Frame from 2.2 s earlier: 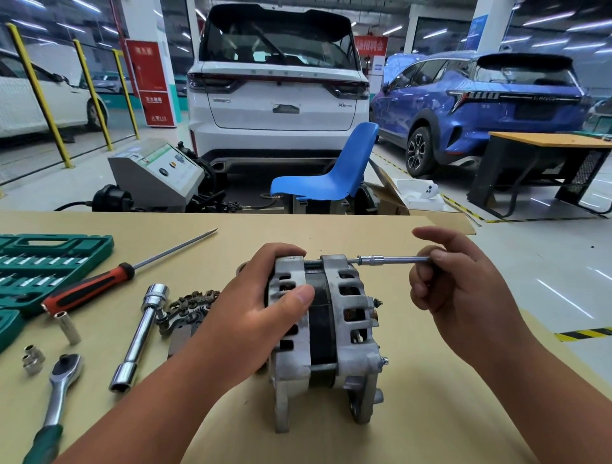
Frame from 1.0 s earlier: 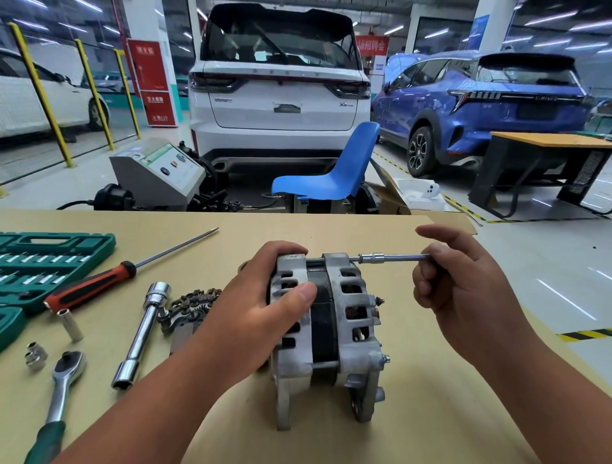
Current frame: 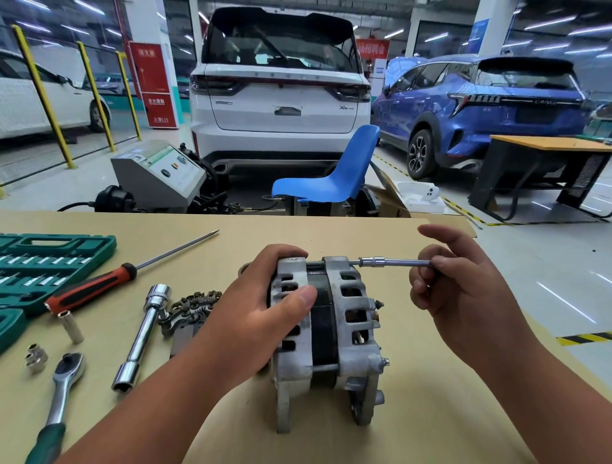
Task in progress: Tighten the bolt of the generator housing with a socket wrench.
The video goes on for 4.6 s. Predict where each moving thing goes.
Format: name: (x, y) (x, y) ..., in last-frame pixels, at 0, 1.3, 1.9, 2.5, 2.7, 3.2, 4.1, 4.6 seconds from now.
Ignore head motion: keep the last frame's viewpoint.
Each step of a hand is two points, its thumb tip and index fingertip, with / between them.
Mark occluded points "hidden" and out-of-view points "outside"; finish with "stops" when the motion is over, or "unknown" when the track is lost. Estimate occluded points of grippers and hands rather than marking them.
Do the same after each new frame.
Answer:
left hand: (307, 293)/(311, 263) (306, 294)/(310, 264) (307, 293)/(311, 263) (309, 292)/(310, 261) (309, 292)/(309, 256) (345, 272)/(360, 247) (303, 274)/(338, 257) (304, 274)/(339, 257)
right hand: (431, 267)/(414, 232) (431, 265)/(415, 231) (430, 256)/(413, 233) (430, 252)/(415, 237) (433, 245)/(415, 238) (431, 248)/(412, 241) (435, 247)/(419, 226) (428, 256)/(415, 226)

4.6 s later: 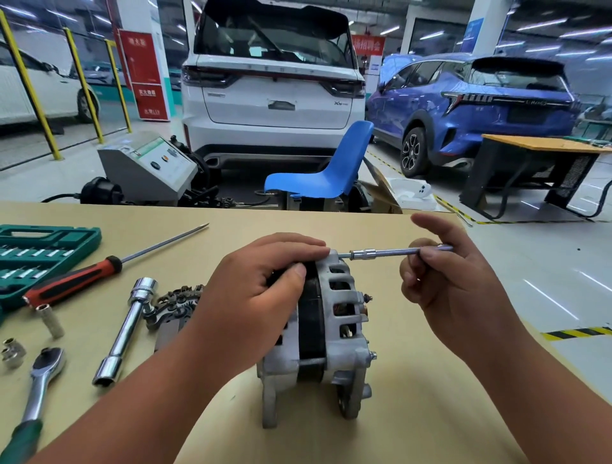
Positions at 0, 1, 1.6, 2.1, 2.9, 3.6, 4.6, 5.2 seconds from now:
right hand: (417, 250)/(406, 220) (418, 240)/(400, 232) (415, 248)/(400, 230) (416, 243)/(403, 231) (418, 252)/(407, 216) (419, 248)/(409, 217) (418, 258)/(408, 221) (421, 245)/(406, 224)

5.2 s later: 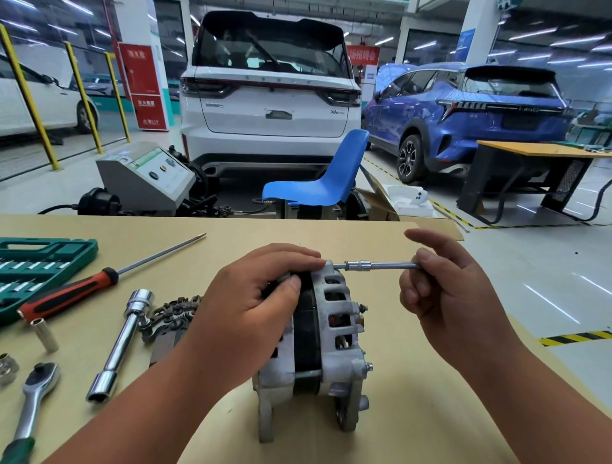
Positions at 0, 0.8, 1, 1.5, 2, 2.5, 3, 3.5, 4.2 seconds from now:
right hand: (416, 254)/(401, 233) (417, 252)/(401, 238) (415, 257)/(399, 236) (411, 266)/(397, 236) (412, 257)/(397, 241) (411, 261)/(396, 241) (416, 257)/(397, 240) (418, 246)/(398, 243) (413, 255)/(398, 243)

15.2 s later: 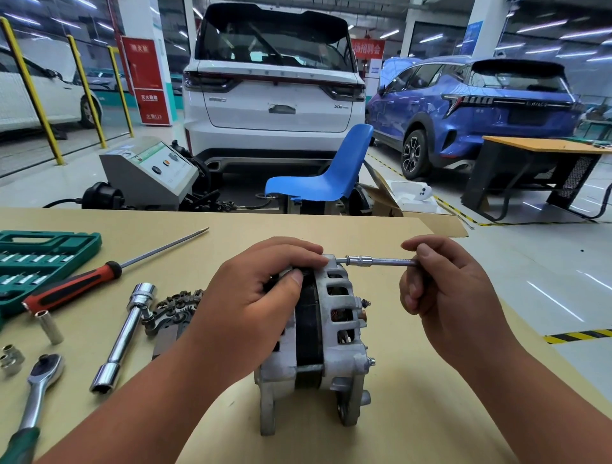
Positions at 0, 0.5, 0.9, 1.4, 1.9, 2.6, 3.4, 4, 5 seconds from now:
right hand: (418, 250)/(399, 246) (419, 254)/(416, 209) (422, 245)/(405, 226) (422, 245)/(408, 222) (420, 247)/(410, 221) (413, 260)/(403, 226) (419, 246)/(405, 227) (421, 245)/(406, 222) (422, 246)/(407, 228)

